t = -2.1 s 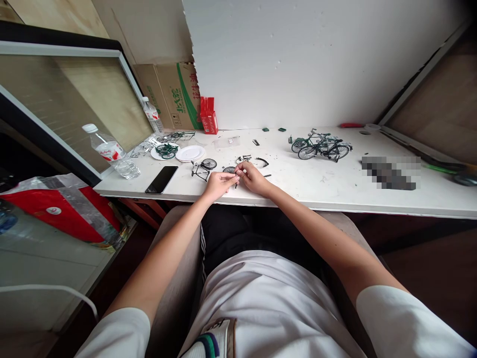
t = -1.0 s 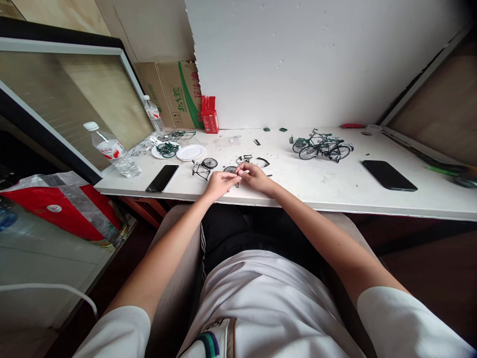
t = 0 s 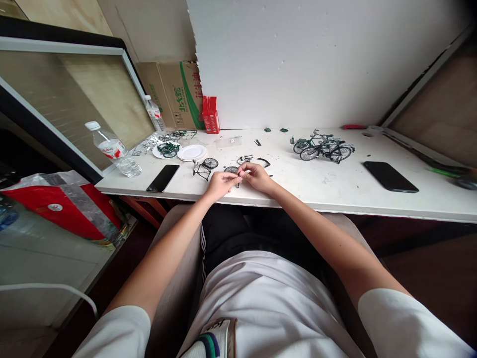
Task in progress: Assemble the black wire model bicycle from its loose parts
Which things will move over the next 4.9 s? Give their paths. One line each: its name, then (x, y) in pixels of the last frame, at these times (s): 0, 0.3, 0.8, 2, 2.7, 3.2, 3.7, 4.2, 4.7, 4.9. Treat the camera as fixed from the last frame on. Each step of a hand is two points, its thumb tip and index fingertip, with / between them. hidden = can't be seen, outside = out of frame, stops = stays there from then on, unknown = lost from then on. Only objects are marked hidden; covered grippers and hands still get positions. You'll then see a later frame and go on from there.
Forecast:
small black screwdriver: (270, 176) (270, 176) (264, 176) (247, 170) stops
left hand: (243, 179)/(242, 179) (243, 178)/(241, 179) (242, 178)/(238, 176) (239, 172)/(235, 173) stops
right hand: (239, 172)/(239, 175) (239, 170)/(238, 175) (265, 180)/(265, 177) (242, 168)/(245, 169) (242, 168)/(244, 169) (241, 168)/(244, 168) (240, 169)/(243, 168) (241, 168)/(242, 172) (242, 166)/(247, 178) (244, 164)/(252, 178)

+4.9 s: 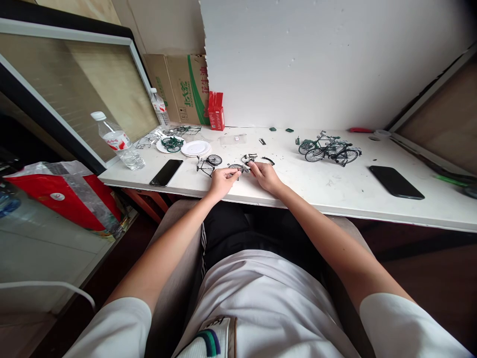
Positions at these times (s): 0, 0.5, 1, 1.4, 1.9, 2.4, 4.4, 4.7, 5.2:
black model bicycle frame with one wheel: (206, 164) (206, 164) (206, 164) (206, 164) (206, 164) (206, 164) (206, 164) (208, 164) (219, 152)
left hand: (242, 172)/(241, 172) (241, 172)/(240, 171) (242, 173)/(241, 173) (242, 173)/(241, 173) (242, 173)/(242, 172) (243, 173)/(242, 172) (196, 157)/(192, 165) (209, 164)/(201, 171) (217, 158)/(216, 161)
right hand: (250, 162)/(256, 177) (247, 166)/(251, 168) (247, 165)/(252, 173) (247, 164)/(253, 174) (250, 168)/(253, 172) (248, 163)/(254, 178) (243, 172)/(246, 175) stops

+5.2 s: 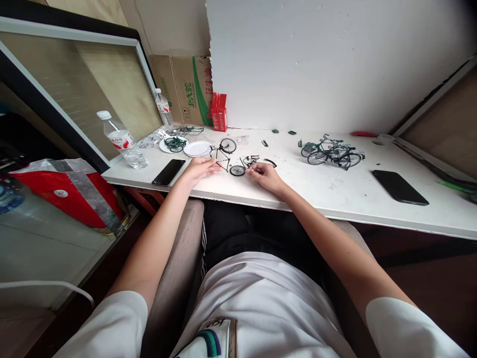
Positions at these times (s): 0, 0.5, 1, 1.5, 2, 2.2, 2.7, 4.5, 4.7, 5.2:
black model bicycle frame with one wheel: (222, 153) (222, 138) (241, 137) (245, 137) (246, 136) (244, 137) (245, 135) (234, 139) stops
small black screwdriver: (252, 169) (247, 150) (248, 159) (248, 163) (251, 161) (251, 161) (252, 160) (257, 156) (253, 149) (254, 155)
left hand: (220, 159)/(218, 162) (219, 148)/(220, 146) (235, 146)/(237, 142) (235, 147)/(238, 147) (238, 145)/(242, 146) (242, 149)/(241, 146) (247, 158)/(242, 147) (242, 156)/(234, 149) stops
right hand: (246, 170)/(250, 174) (250, 155)/(256, 163) (248, 159)/(251, 166) (248, 162)/(254, 169) (251, 160)/(257, 168) (252, 160)/(257, 168) (252, 161)/(258, 168) (259, 150)/(261, 158) (254, 149)/(256, 156) (251, 157)/(248, 155)

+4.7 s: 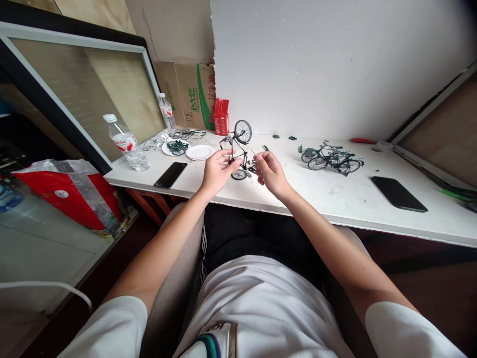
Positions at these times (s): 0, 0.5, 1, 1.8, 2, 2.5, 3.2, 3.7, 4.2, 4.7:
small black screwdriver: (254, 154) (256, 160) (256, 162) stops
left hand: (244, 160)/(236, 152) (245, 162)/(237, 153) (246, 163)/(239, 153) (247, 165)/(240, 156) (247, 165)/(240, 156) (247, 166)/(240, 156) (248, 167)/(241, 155) (248, 167)/(242, 155) (243, 165)/(239, 153) (239, 169)/(241, 157)
right hand: (256, 154)/(257, 161) (252, 161)/(249, 160) (252, 162)/(248, 162) (252, 162)/(250, 164) (253, 161)/(250, 164) (253, 162)/(250, 164) (254, 162)/(253, 165) (255, 163)/(254, 164) (253, 167)/(254, 163) (251, 167)/(256, 169)

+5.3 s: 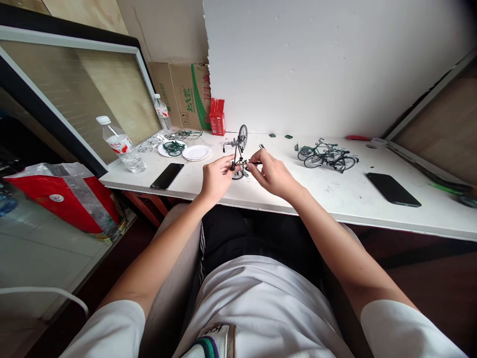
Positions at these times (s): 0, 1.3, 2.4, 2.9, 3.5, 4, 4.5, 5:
left hand: (241, 167)/(238, 154) (226, 171)/(238, 156) (234, 170)/(234, 151) (230, 170)/(233, 151) (245, 164)/(238, 149) stops
right hand: (248, 166)/(251, 165) (246, 166)/(252, 170) (251, 164)/(252, 167) (247, 165)/(251, 168) (249, 163)/(252, 165) (252, 162)/(252, 165) (255, 157)/(253, 160) (257, 158)/(254, 159)

